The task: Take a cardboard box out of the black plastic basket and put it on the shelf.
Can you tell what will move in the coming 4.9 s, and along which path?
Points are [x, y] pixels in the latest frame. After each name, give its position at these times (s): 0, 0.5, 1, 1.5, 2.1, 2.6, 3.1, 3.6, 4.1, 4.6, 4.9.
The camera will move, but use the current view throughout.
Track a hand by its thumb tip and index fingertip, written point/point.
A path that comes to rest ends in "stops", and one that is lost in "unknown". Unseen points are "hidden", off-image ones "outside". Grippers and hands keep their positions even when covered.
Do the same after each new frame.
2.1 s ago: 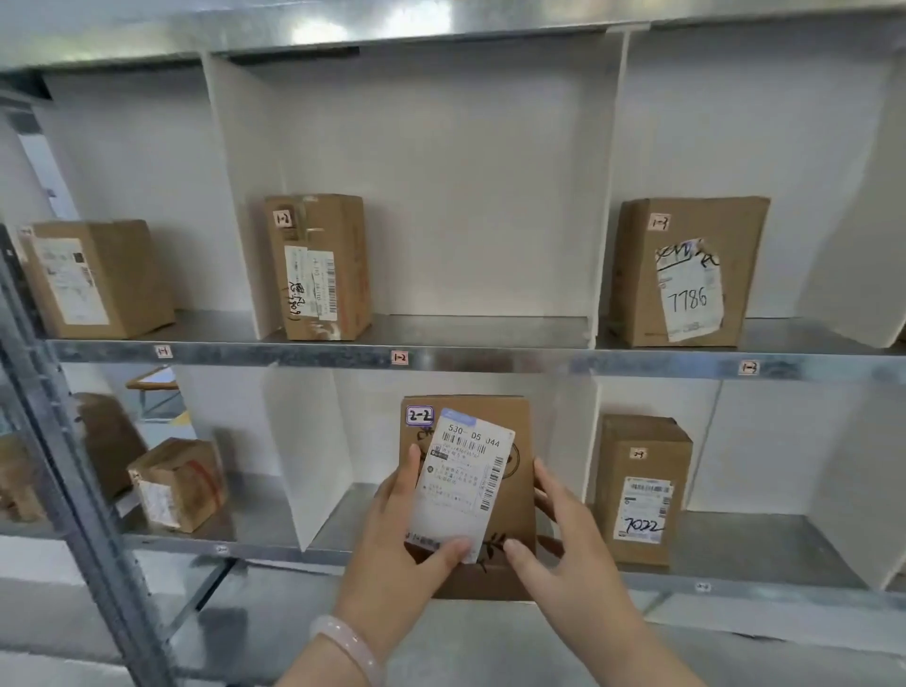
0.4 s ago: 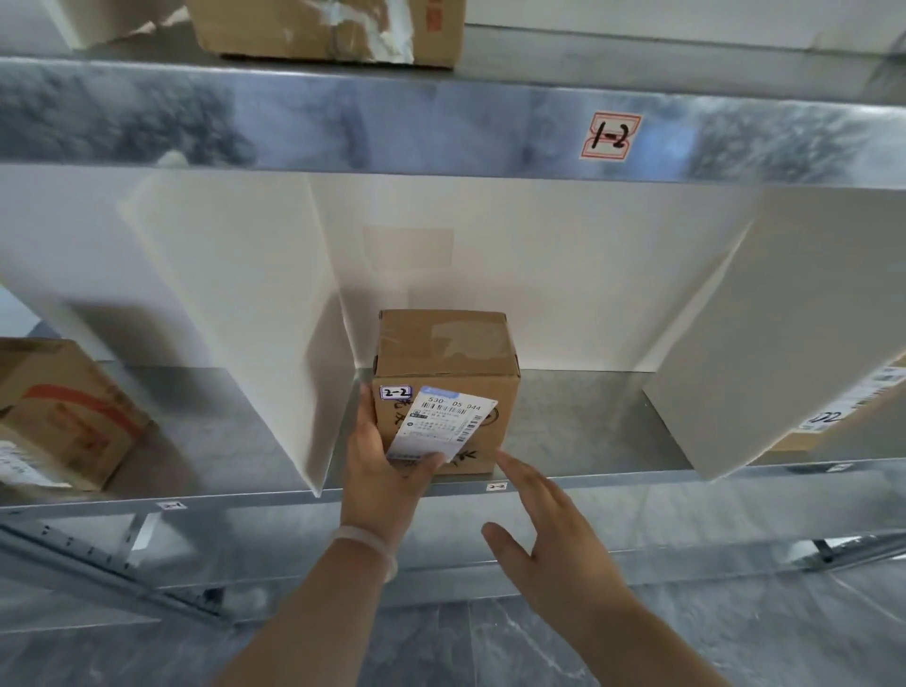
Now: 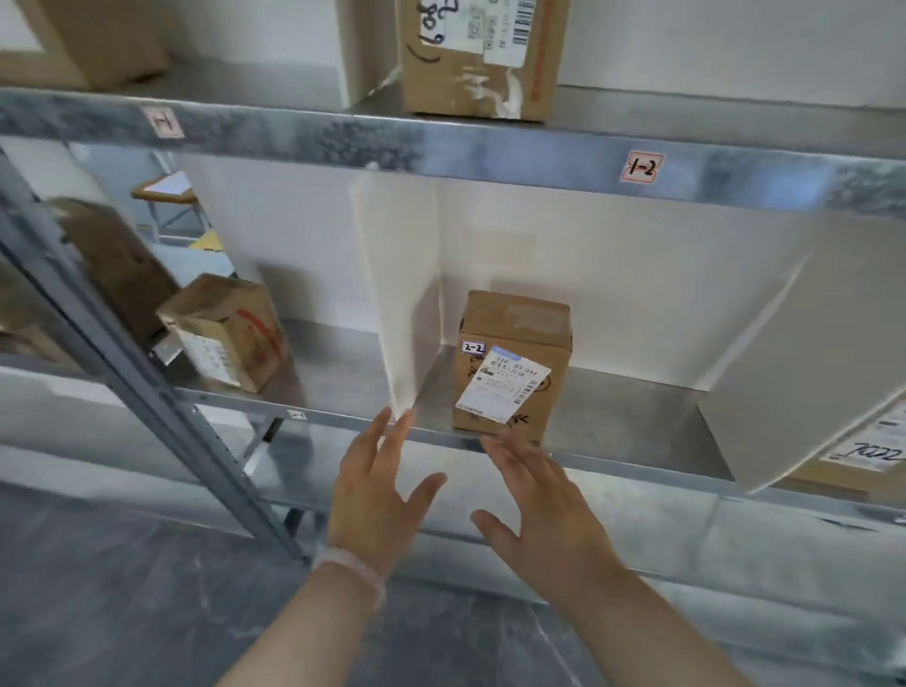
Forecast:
left hand: [439, 479]/[404, 414] outside unknown
right hand: [471, 505]/[490, 429] outside unknown

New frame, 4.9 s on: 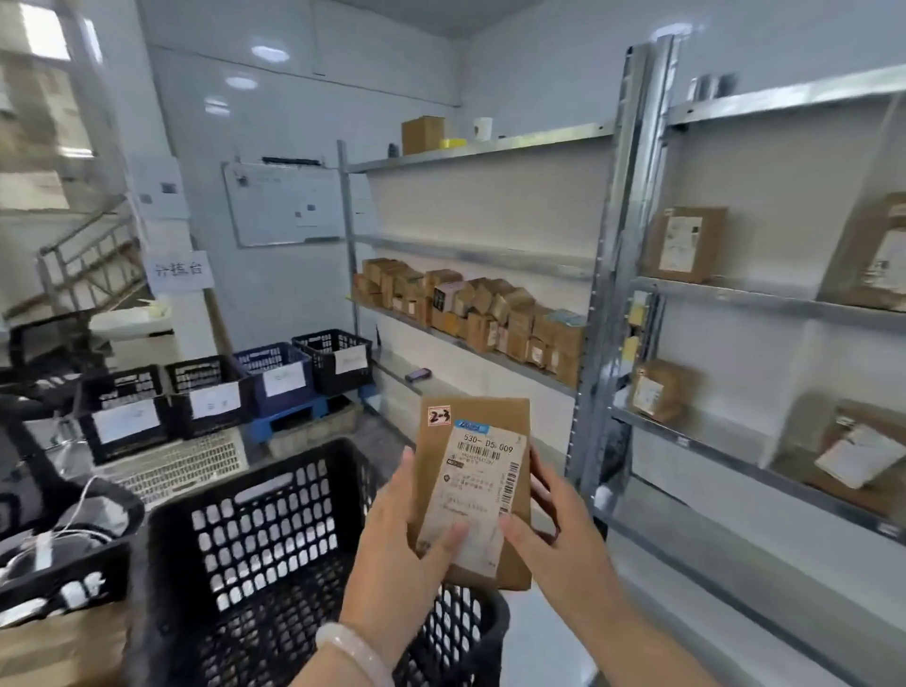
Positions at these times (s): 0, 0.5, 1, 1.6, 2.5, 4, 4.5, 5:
cardboard box with pink tape: [474, 489] [865, 483] outside outside outside outside outside hidden
left hand: [466, 518]/[417, 445] [830, 540]/[796, 448] outside outside outside outside outside [814, 597]/[765, 527]
right hand: [498, 513]/[529, 444] [866, 527]/outside outside outside outside outside outside [886, 635]/[869, 536]

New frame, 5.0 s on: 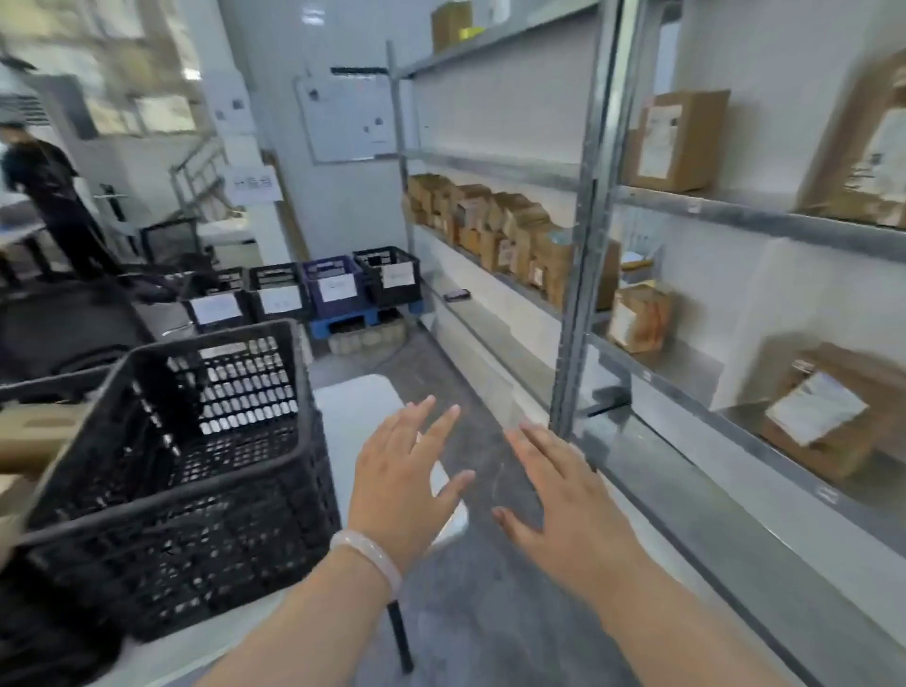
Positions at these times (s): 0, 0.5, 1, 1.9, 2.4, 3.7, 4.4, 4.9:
cardboard box with teal label and round blue sticker: hidden outside outside outside outside outside outside [71, 333]
left hand: [470, 471]/[452, 409] [51, 537]/[7, 488] outside outside outside outside outside [67, 336]/[45, 303]
right hand: [491, 505]/[509, 421] [69, 545]/[54, 469] outside outside outside outside outside [93, 357]/[111, 290]

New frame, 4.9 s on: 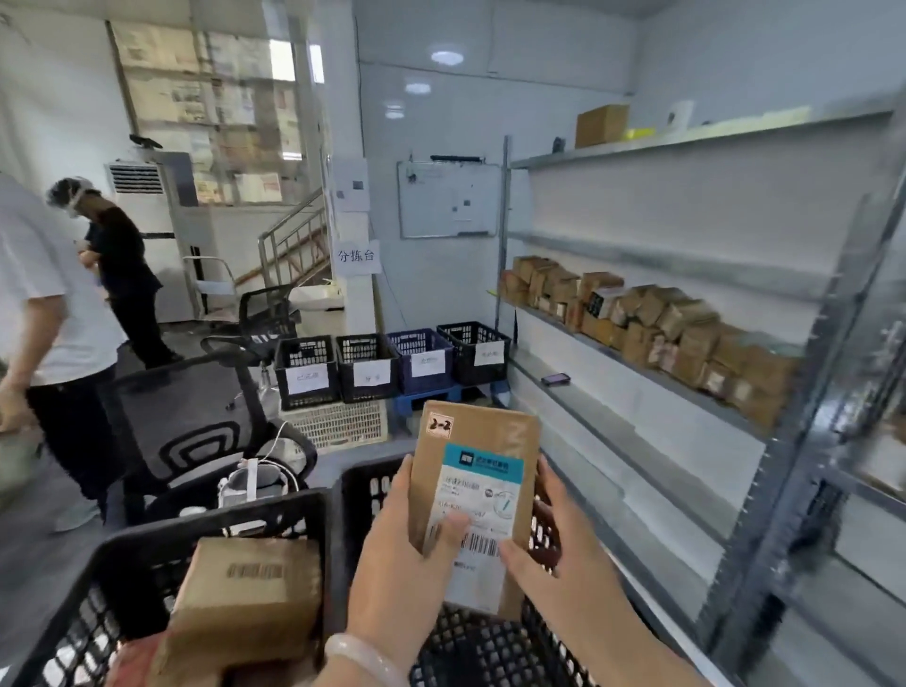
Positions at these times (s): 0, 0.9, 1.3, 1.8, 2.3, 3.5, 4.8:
cardboard box with teal label and round blue sticker: [474, 507] outside outside outside outside outside hidden
left hand: [464, 508]/[416, 451] outside outside outside outside outside [697, 632]/[645, 560]
right hand: [491, 541]/[542, 454] outside outside outside outside outside [757, 639]/[761, 548]

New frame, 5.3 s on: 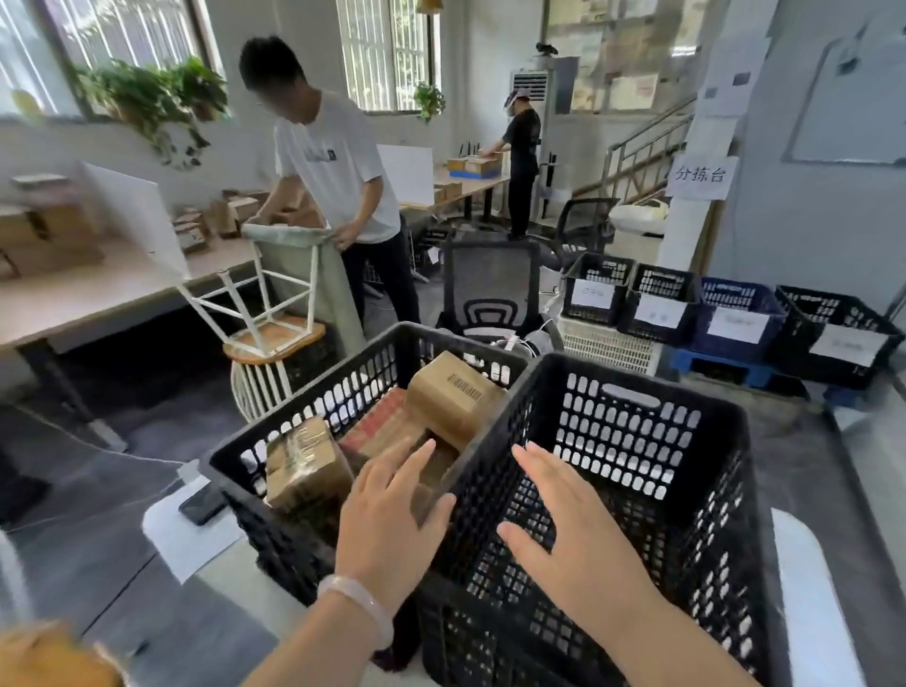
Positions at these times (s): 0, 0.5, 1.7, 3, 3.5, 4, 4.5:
cardboard box with glossy tape and black EMS print: [307, 465] [312, 466] [415, 392] hidden hidden hidden hidden
left hand: [449, 493]/[430, 438] [354, 453]/[310, 438] [384, 403]/[369, 362] outside unknown
right hand: [497, 527]/[512, 450] [392, 501]/[388, 436] [431, 401]/[491, 359] unknown

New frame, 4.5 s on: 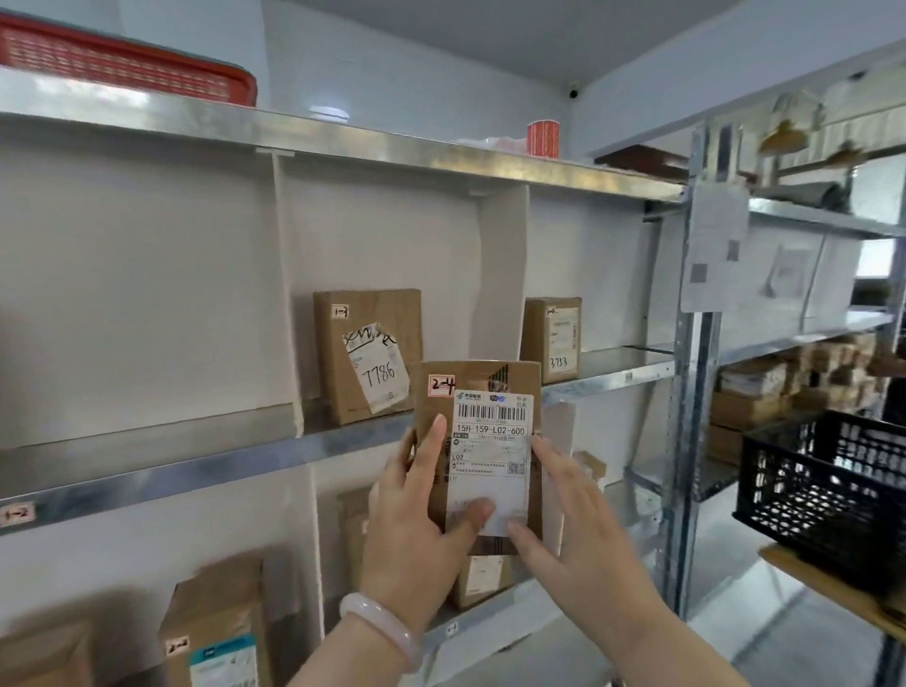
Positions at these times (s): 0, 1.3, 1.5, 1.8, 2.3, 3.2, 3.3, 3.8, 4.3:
cardboard box with glossy tape and black EMS print: [478, 456] [692, 452] [686, 462] [670, 460] [648, 455] [655, 459] [655, 459] hidden hidden
left hand: [487, 501]/[441, 422] [700, 490]/[668, 441] [697, 496]/[665, 451] [675, 493]/[651, 452] [651, 488]/[626, 457] [663, 514]/[627, 496] [654, 522]/[616, 508] outside/[580, 668] unknown
right hand: [505, 521]/[534, 437] [716, 507]/[721, 454] [715, 512]/[716, 463] [704, 504]/[701, 461] [693, 511]/[685, 471] [681, 517]/[661, 486] [671, 525]/[649, 488] [682, 686]/[624, 602] unknown

